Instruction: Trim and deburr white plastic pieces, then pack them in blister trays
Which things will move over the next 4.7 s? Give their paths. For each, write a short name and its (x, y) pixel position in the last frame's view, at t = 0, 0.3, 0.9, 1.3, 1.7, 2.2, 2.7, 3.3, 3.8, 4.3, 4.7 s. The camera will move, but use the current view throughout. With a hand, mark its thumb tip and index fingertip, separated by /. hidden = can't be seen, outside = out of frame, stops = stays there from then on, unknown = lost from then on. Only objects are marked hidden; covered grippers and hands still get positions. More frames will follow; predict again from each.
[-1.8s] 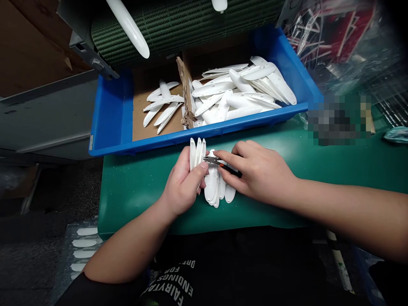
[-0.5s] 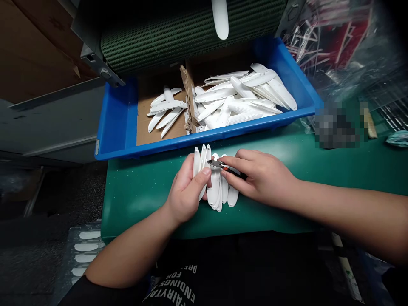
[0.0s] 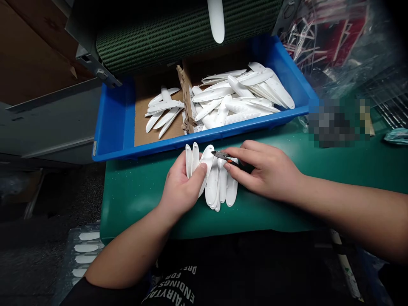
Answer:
black-handled cutting pliers: (228, 159) (228, 159) (227, 157) (221, 167) (221, 168) (222, 169) (223, 165) (229, 152) (220, 169) stops
left hand: (208, 163)/(203, 159) (205, 161)/(199, 163) (206, 164)/(204, 172) (211, 166)/(208, 158) (209, 167)/(207, 160) (208, 169)/(209, 165) (208, 168)/(211, 167) (197, 160)/(204, 155) (209, 168)/(208, 150) (211, 171)/(208, 152) (211, 172)/(209, 154)
right hand: (229, 166)/(220, 154) (229, 166)/(220, 154) (229, 165)/(222, 154) (224, 174)/(217, 161) (222, 174)/(217, 160) (221, 174)/(217, 160) (224, 172)/(218, 159) (230, 161)/(222, 147) (223, 176)/(215, 161) stops

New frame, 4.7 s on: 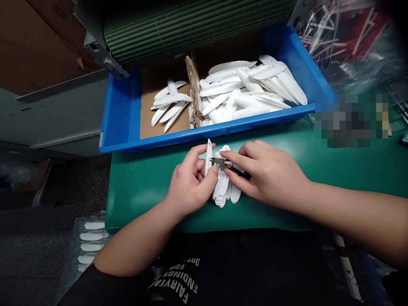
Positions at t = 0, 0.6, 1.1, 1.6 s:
black-handled cutting pliers: (227, 165) (228, 166) (249, 141) (267, 146)
small bunch of white plastic pieces: (208, 160) (210, 160) (210, 165) (218, 174)
left hand: (217, 167)/(216, 149) (218, 169)/(218, 151) (221, 166)/(207, 134) (224, 173)/(221, 141)
right hand: (229, 171)/(223, 156) (229, 172)/(223, 160) (248, 150)/(244, 139) (238, 166)/(241, 150)

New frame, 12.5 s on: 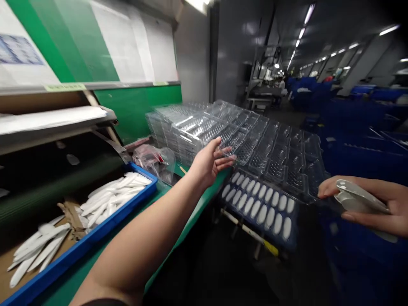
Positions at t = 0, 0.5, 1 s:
clear plastic blister tray: (265, 153) (310, 202) (301, 239)
left hand: (222, 140)/(222, 145) (288, 204)/(277, 194) (267, 217)/(265, 215)

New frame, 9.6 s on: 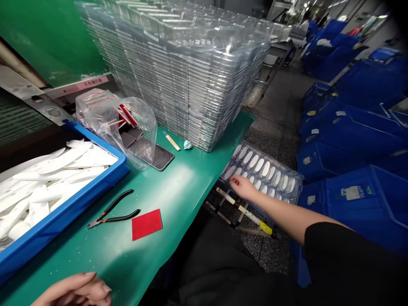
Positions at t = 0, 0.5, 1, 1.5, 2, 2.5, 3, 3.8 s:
handful of untrimmed white plastic pieces: hidden hidden hidden hidden hidden hidden (80, 163) (40, 159)
right hand: (229, 183)/(230, 180) (221, 199)/(223, 193) (236, 213)/(238, 207) (240, 205)/(240, 207) (223, 214)/(219, 209) (75, 187)/(75, 158) (80, 171)/(85, 160) (40, 179)/(45, 162)

